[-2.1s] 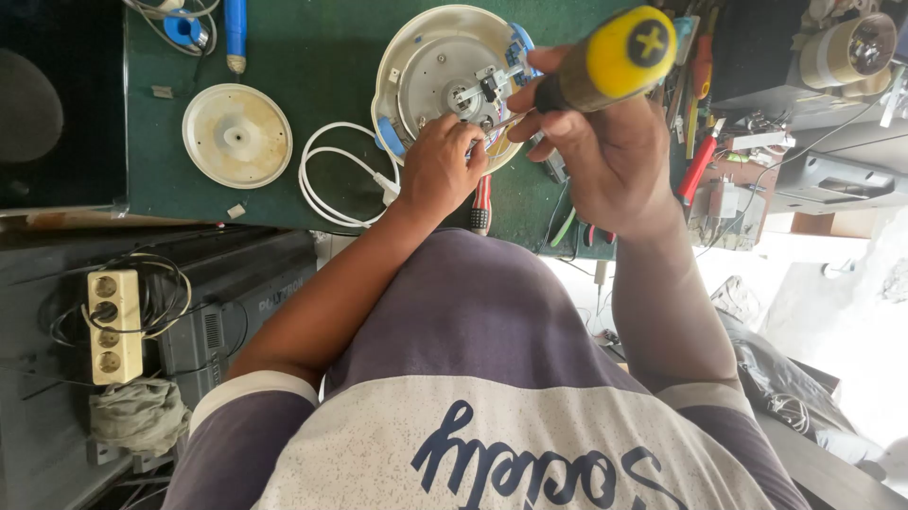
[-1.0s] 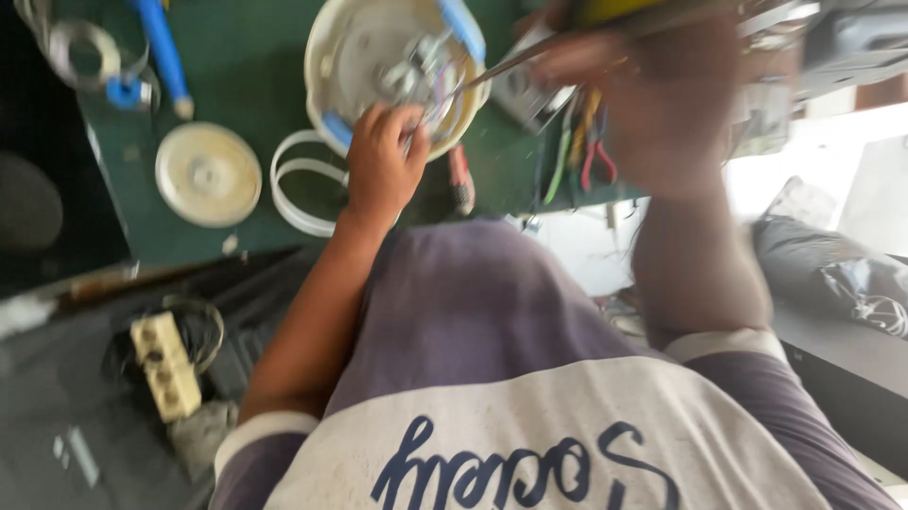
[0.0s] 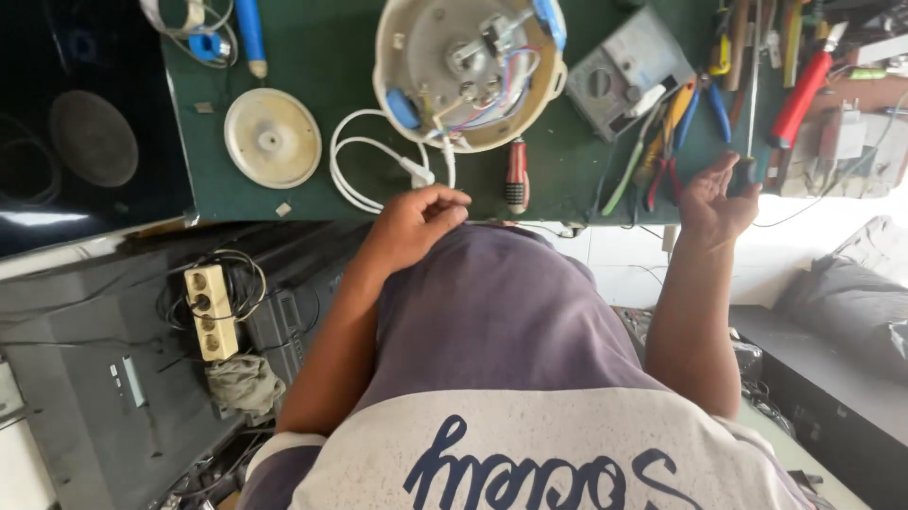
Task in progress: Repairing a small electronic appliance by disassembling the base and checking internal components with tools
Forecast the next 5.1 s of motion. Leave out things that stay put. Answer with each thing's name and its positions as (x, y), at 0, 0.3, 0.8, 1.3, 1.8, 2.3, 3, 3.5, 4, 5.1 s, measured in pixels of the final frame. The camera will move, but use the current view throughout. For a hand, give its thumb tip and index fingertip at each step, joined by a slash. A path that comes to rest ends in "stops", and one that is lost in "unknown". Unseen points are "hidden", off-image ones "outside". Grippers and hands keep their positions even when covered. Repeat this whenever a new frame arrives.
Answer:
white and blue rice cooker: (468, 65) (468, 65) (468, 65) (464, 72) (475, 74) (470, 78) (466, 83) (469, 80) (439, 67) (388, 14)
long screwdriver with yellow and black handle: (746, 163) (736, 181) stops
small screwdriver with red striped handle: (518, 173) (518, 173) (560, 163) (561, 181) stops
white power cord with plug: (383, 162) (383, 162) (383, 162) (383, 162) (383, 162) (383, 162) (383, 162) (383, 162) (383, 162) (404, 185)
left hand: (462, 213)/(469, 197) (358, 160)/(359, 147) (361, 114)/(355, 102) (368, 43)/(396, 43) (399, 57)/(414, 58) (393, 60)/(417, 61) (394, 68)/(409, 63) (399, 78)/(411, 49) (375, 73)/(356, 21) (387, 21)/outside
right hand: (761, 183)/(732, 164) (591, 154)/(593, 158) (546, 176)/(576, 157) (485, 140)/(518, 124) (496, 150)/(521, 128) (492, 152)/(519, 129) (493, 149)/(510, 134) (504, 149)/(518, 132) (487, 141)/(487, 122) (463, 175)/(465, 175)

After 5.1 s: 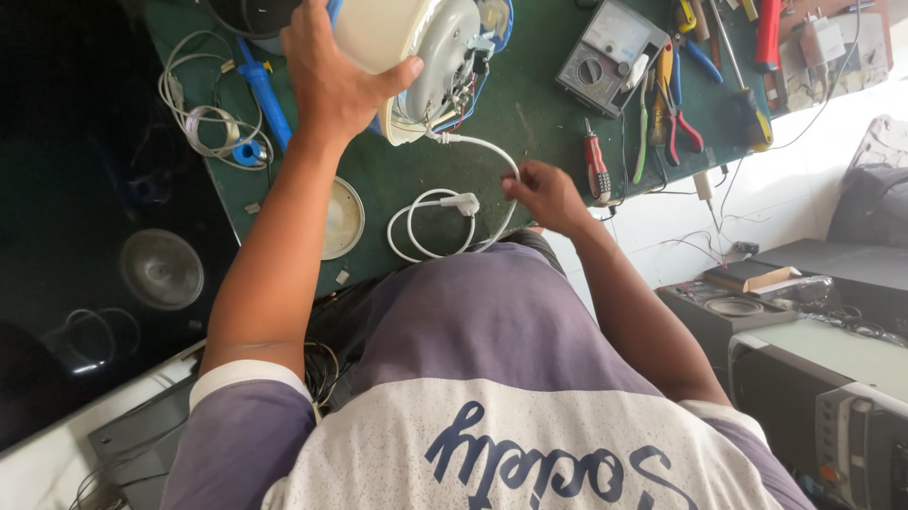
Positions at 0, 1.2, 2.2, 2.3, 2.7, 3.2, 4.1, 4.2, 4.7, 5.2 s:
white and blue rice cooker: (414, 60) (399, 34) (444, 103) (438, 108) (433, 125) (435, 137) (449, 162) (452, 165) (472, 171) (483, 149)
white power cord with plug: (454, 210) (493, 105) (472, 44) stops
left hand: (416, 64)/outside (375, 46)/outside (439, 180)/(436, 87) (433, 198)/(432, 104) (445, 184)/(453, 159) (454, 197)/(467, 192) (435, 248)/(458, 246) (435, 250)/(438, 236) (406, 172)/(401, 133) (413, 182)/(413, 135)
right hand: (506, 182)/(505, 183) (513, 99)/(521, 92) (534, 51)/(500, 73) (535, 53)/(497, 69) (509, 53)/(473, 67) (503, 84)/(489, 79) (527, 140)/(512, 111) (534, 149)/(516, 117) (574, 169)/(541, 133) (560, 110)/(525, 98)

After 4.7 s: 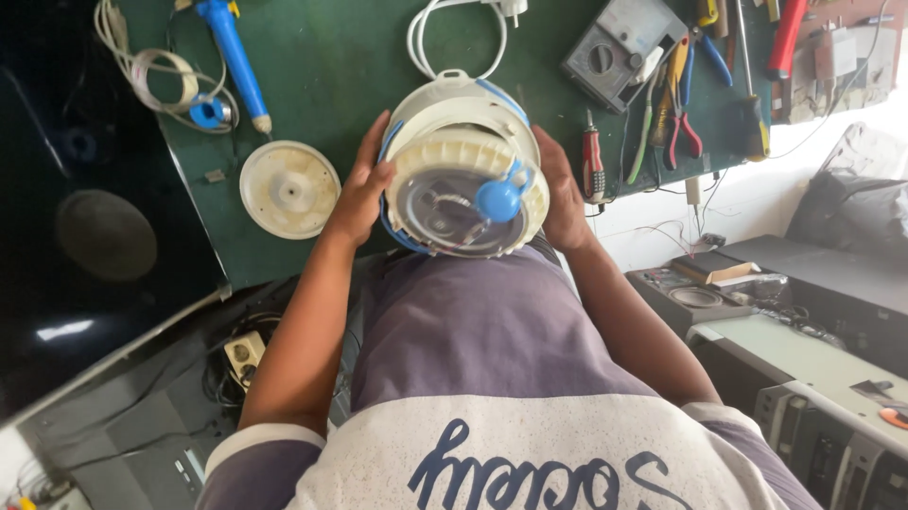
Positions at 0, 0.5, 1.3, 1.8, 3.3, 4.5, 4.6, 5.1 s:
white and blue rice cooker: (463, 167) (477, 145) (487, 115) (487, 123) (478, 87) (484, 113) (483, 113) (486, 120)
left hand: (390, 164)/(387, 114) (398, 180)/(400, 120) (421, 185)/(394, 140) (421, 222)/(399, 164) (429, 86)/(406, 61) (475, 158)/(460, 121) (474, 160)/(460, 121) (503, 159)/(494, 123)
right hand: (572, 179)/(539, 130) (564, 111)/(527, 87) (556, 36)/(519, 25) (636, 224)/(599, 104) (553, 66)/(544, 57) (577, 122)/(571, 117) (574, 127)/(562, 121) (552, 154)/(527, 142)

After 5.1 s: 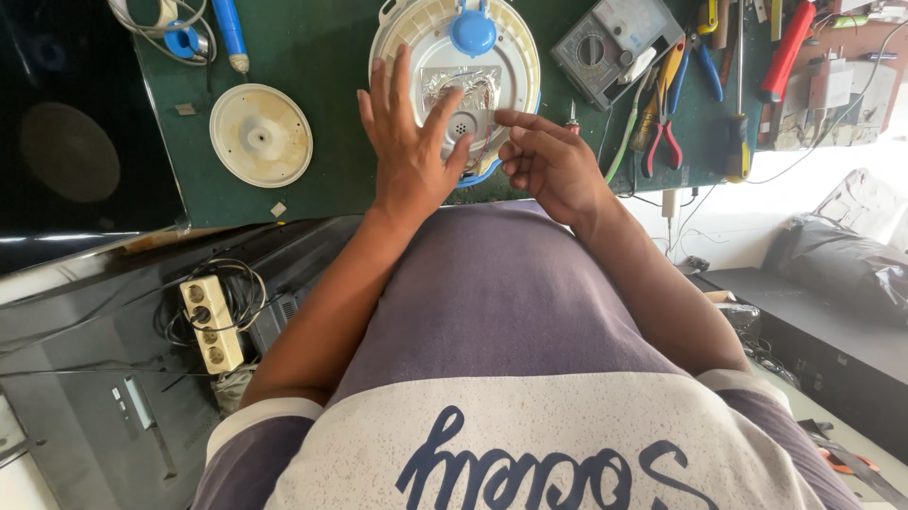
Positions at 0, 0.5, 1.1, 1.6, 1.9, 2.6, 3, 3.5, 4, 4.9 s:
small screwdriver with red striped handle: (573, 125) (573, 125) (576, 143) (561, 148) (559, 146) (537, 131) (546, 130) (547, 126) (547, 126) (539, 123)
left hand: (470, 132)/(461, 91) (504, 123)/(479, 106) (491, 121)/(483, 101) stops
right hand: (517, 133)/(495, 118) (575, 125)/(577, 135) (566, 167)/(583, 135) (560, 161)/(551, 130) (557, 159)/(548, 133) (544, 138)/(532, 120) (531, 141)/(538, 111) (529, 137)/(535, 108) (530, 136)/(535, 109) (540, 119)/(535, 107)

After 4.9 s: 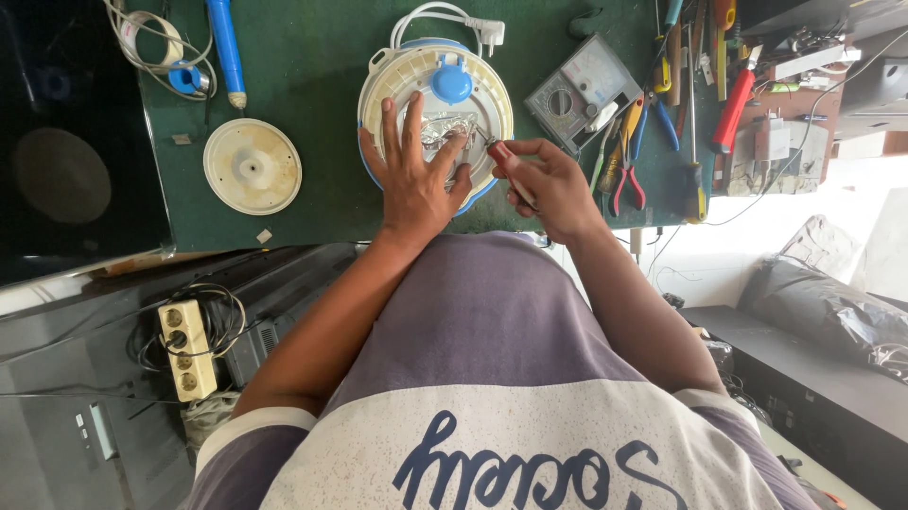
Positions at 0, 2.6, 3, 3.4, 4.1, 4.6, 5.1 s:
white and blue rice cooker: (437, 125) hidden hidden hidden (437, 137) (436, 135) (412, 119)
small screwdriver with red striped handle: (506, 164) (561, 186) (562, 184) (557, 184) (519, 182) (518, 185) hidden
right hand: (507, 161)/(504, 150) (541, 191)/(527, 164) (542, 192)/(536, 165) (534, 184)/(538, 166) (506, 200)/(513, 171) (505, 196)/(522, 181) (459, 167)/(470, 144)

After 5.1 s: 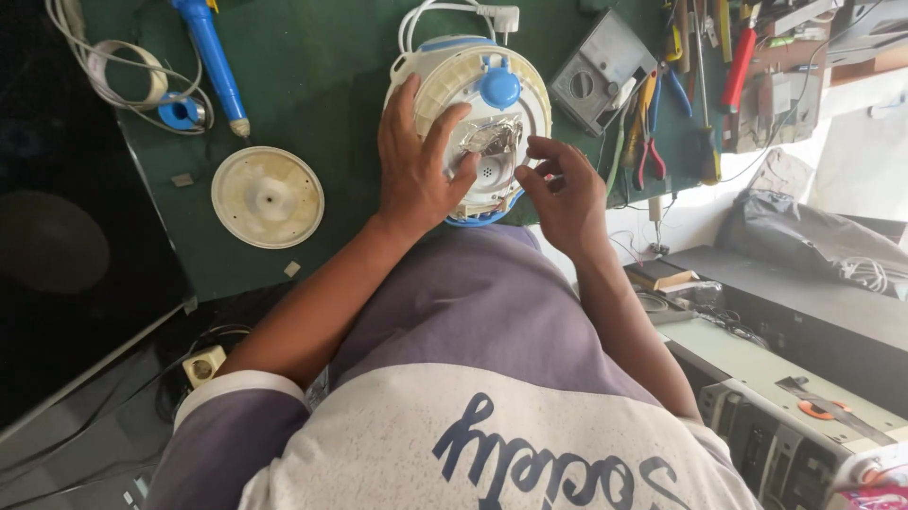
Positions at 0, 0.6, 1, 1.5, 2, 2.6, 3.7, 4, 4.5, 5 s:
white and blue rice cooker: (471, 127) (472, 126) (479, 123) (500, 138) (494, 143) stops
left hand: (474, 150)/(463, 108) (482, 154)/(460, 99) (483, 155)/(467, 96) (499, 167)/(473, 106) (496, 167)/(470, 109) stops
right hand: (524, 171)/(530, 144) (514, 144)/(521, 136) (525, 167)/(523, 149) (515, 154)/(514, 159) (516, 155)/(513, 159) (508, 158)/(515, 153) stops

